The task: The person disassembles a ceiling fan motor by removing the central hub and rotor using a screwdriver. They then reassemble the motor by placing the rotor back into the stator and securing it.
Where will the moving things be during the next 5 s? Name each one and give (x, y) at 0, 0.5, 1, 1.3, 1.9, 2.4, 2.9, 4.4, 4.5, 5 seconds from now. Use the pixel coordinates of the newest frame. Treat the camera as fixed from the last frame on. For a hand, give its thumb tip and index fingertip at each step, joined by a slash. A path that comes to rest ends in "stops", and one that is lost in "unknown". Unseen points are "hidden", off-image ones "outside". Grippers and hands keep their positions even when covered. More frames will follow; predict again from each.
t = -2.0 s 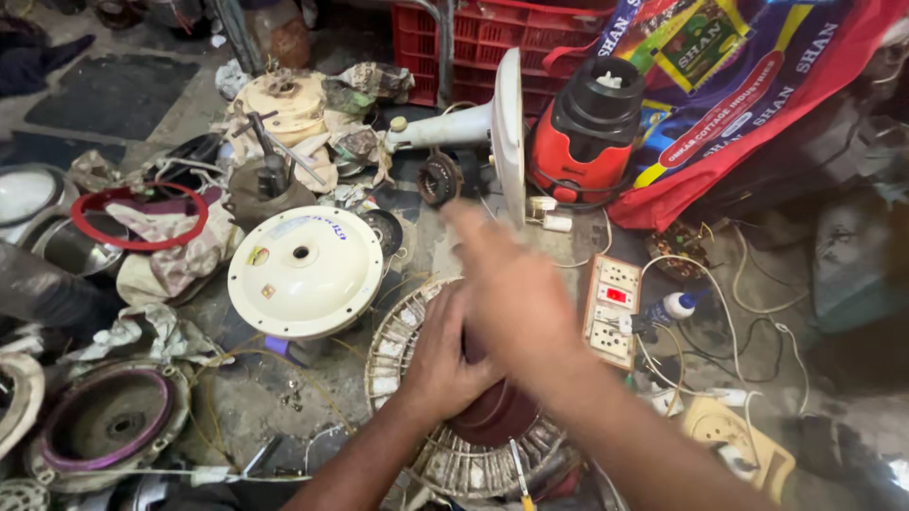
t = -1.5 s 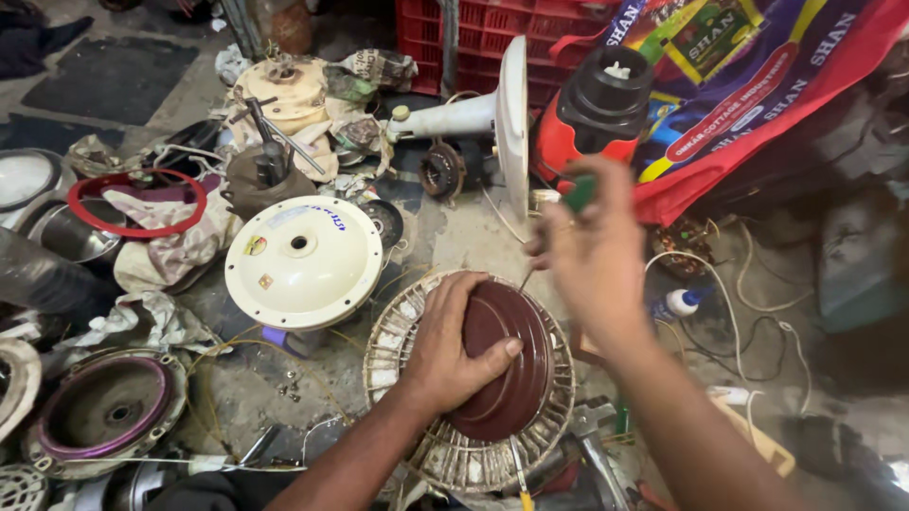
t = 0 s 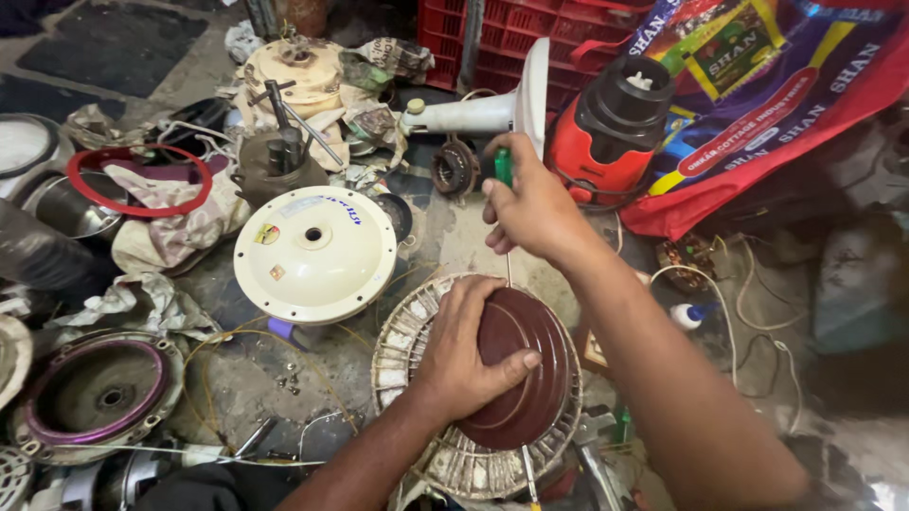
maroon ceiling fan motor: (514, 366) (520, 367) (521, 366) (524, 364) (519, 360) (502, 338) (504, 326) hidden hidden (726, 335)
short green-handled screwdriver: (504, 199) (538, 198) (551, 202) (535, 197) (744, 181) hidden hidden hidden hidden hidden
left hand: (537, 358)/(498, 283) (542, 360)/(499, 283) (548, 360)/(505, 281) (548, 360)/(489, 273) (543, 361)/(491, 272) (506, 332)/(457, 272) (506, 316)/(462, 264) unknown
right hand: (495, 196)/(498, 166) (523, 190)/(537, 159) (535, 191)/(550, 160) (522, 199)/(535, 162) (744, 141)/(777, 132) (514, 492)/(523, 456) (506, 484)/(514, 447) unknown

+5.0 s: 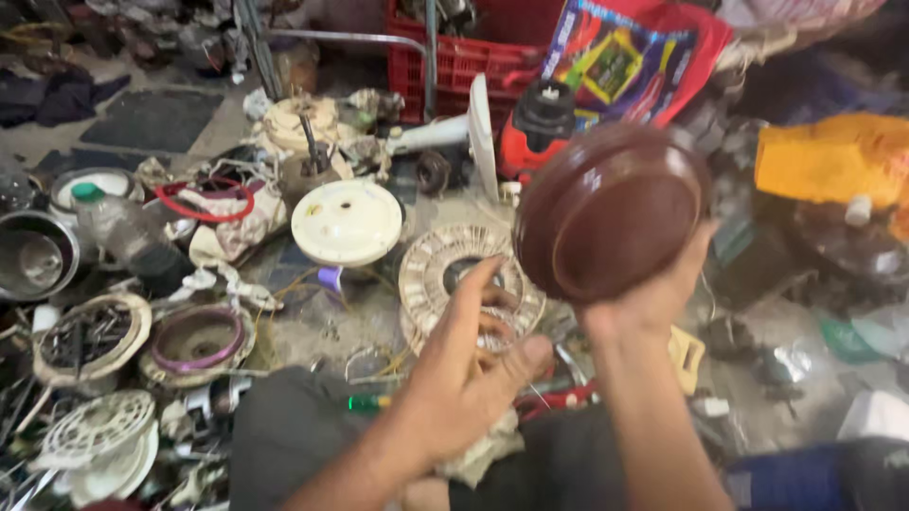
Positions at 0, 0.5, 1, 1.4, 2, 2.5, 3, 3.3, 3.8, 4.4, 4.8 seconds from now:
maroon ceiling fan motor: (611, 213) (648, 164) (432, 340) (460, 368) (498, 338) (482, 337) (483, 275) (530, 331) (551, 270) (490, 357) (494, 367)
left hand: (534, 306)/(484, 229) (709, 136)/outside (382, 291)/(430, 283) (398, 317)/(464, 324) (498, 421)/(439, 281) (420, 306)/(446, 290) (463, 274)/(448, 221) (506, 359)/(485, 239) (421, 289)/(447, 345) (446, 321)/(462, 313) (434, 327)/(452, 317)
right hand: (722, 225)/(664, 172) (877, 86)/outside (492, 323)/(494, 299) (500, 347)/(504, 326) (525, 273)/(532, 272) (486, 302)/(502, 272) (553, 210)/(523, 209) (586, 265)/(540, 266) (629, 233)/(599, 229) (479, 338)/(495, 301) (572, 344)/(528, 341)

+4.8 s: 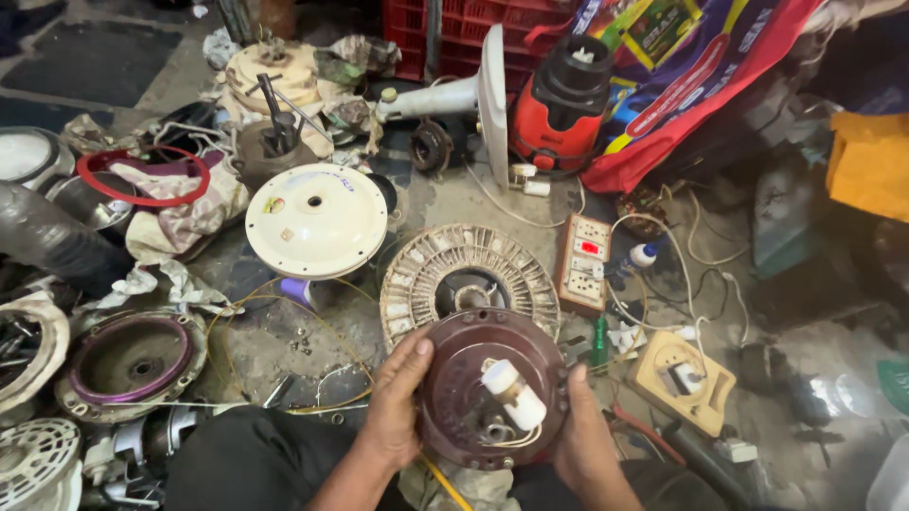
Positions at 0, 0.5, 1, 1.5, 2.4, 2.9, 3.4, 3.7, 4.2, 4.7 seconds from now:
maroon ceiling fan motor: (491, 387) (498, 392) (510, 382) (514, 376) (501, 340) (507, 300) (492, 300) stops
left hand: (424, 344)/(446, 328) (440, 339)/(462, 330) (456, 333)/(466, 305) (460, 332)/(465, 309) (446, 293)/(454, 277) (454, 265)/(457, 246) (303, 350)/(302, 345) (312, 338)/(311, 335) (470, 423)/(477, 431) (445, 268)/(440, 270)
right hand: (583, 366)/(532, 354) (577, 381)/(542, 365) (593, 370)/(534, 363) (583, 369)/(540, 358) (572, 333)/(531, 334) (567, 285)/(571, 303) (562, 289)/(559, 311) (568, 294)/(565, 298) (479, 427)/(471, 405) (563, 391)/(564, 372)

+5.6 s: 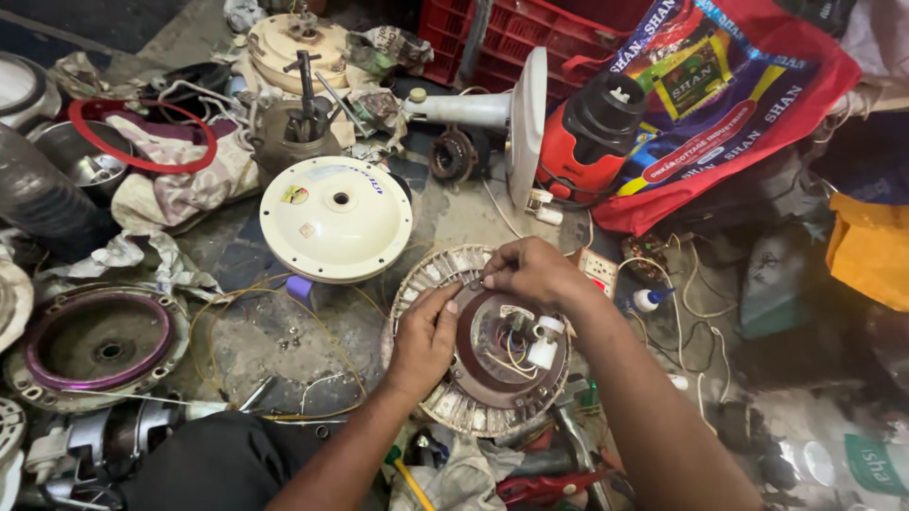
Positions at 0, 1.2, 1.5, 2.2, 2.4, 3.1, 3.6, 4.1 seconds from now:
maroon ceiling fan motor: (508, 345) (509, 334) stops
long screwdriver with yellow shaft and green handle: (411, 481) (411, 481) (411, 481) (411, 481) (411, 481) (411, 481) (907, 384) (705, 207)
right hand: (487, 283)/(488, 279) (486, 269)/(487, 256) (490, 268)/(488, 261) (503, 378)/(520, 382) (457, 480)/(461, 463) (579, 475)/(576, 455) (777, 452)/(742, 408) (580, 239)/(594, 219)

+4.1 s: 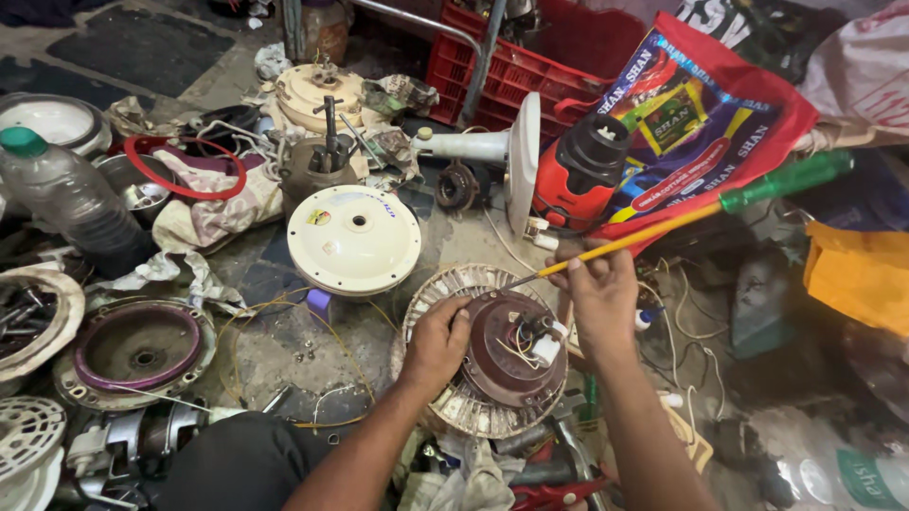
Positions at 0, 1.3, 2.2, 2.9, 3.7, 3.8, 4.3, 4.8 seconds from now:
maroon ceiling fan motor: (511, 348) (514, 351) (509, 354) (514, 352) (503, 362) (485, 364) (477, 358) (459, 380)
long screwdriver with yellow shaft and green handle: (675, 224) (621, 191) (629, 208) (615, 221) (584, 391) (568, 390) (523, 409) (573, 415)
left hand: (462, 314)/(468, 297) (467, 317)/(470, 300) (462, 323)/(465, 309) (467, 316)/(466, 301) (536, 373)/(571, 345) (530, 423)/(564, 403) (503, 384)/(504, 328) (426, 323)/(430, 314)
right hand: (574, 261)/(587, 243) (531, 260)/(546, 239) (532, 265)/(546, 238) (522, 266)/(530, 243) (574, 382)/(555, 380) (557, 385)/(536, 376) (517, 385)/(505, 366) (556, 410)/(545, 415)

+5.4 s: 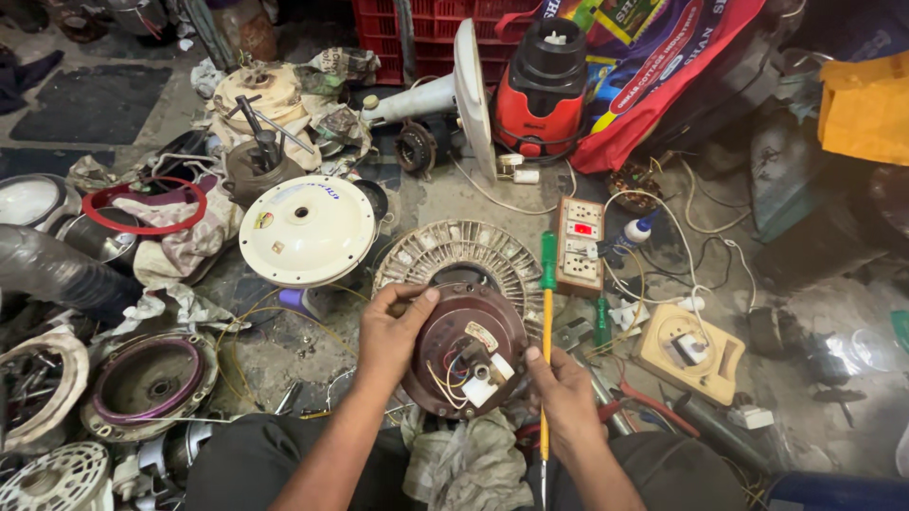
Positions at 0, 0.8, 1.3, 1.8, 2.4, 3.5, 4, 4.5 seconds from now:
maroon ceiling fan motor: (463, 349) (463, 343) (464, 343) (471, 346) (474, 344) (481, 340) stops
long screwdriver with yellow shaft and green handle: (547, 348) (583, 347) (569, 281) (463, 247) (467, 247) (624, 153) (595, 162) (574, 169)
left hand: (431, 294)/(428, 293) (431, 282)/(425, 288) (427, 289)/(433, 282) (436, 293)/(441, 286) (439, 291)/(443, 284) (444, 285)/(450, 282) stops
right hand: (533, 352)/(525, 358) (558, 357)/(556, 348) (549, 316)/(542, 301) (481, 289)/(485, 280) (483, 286)/(490, 279) (560, 200)/(566, 185) (526, 212)/(533, 198) (503, 218)/(522, 194)

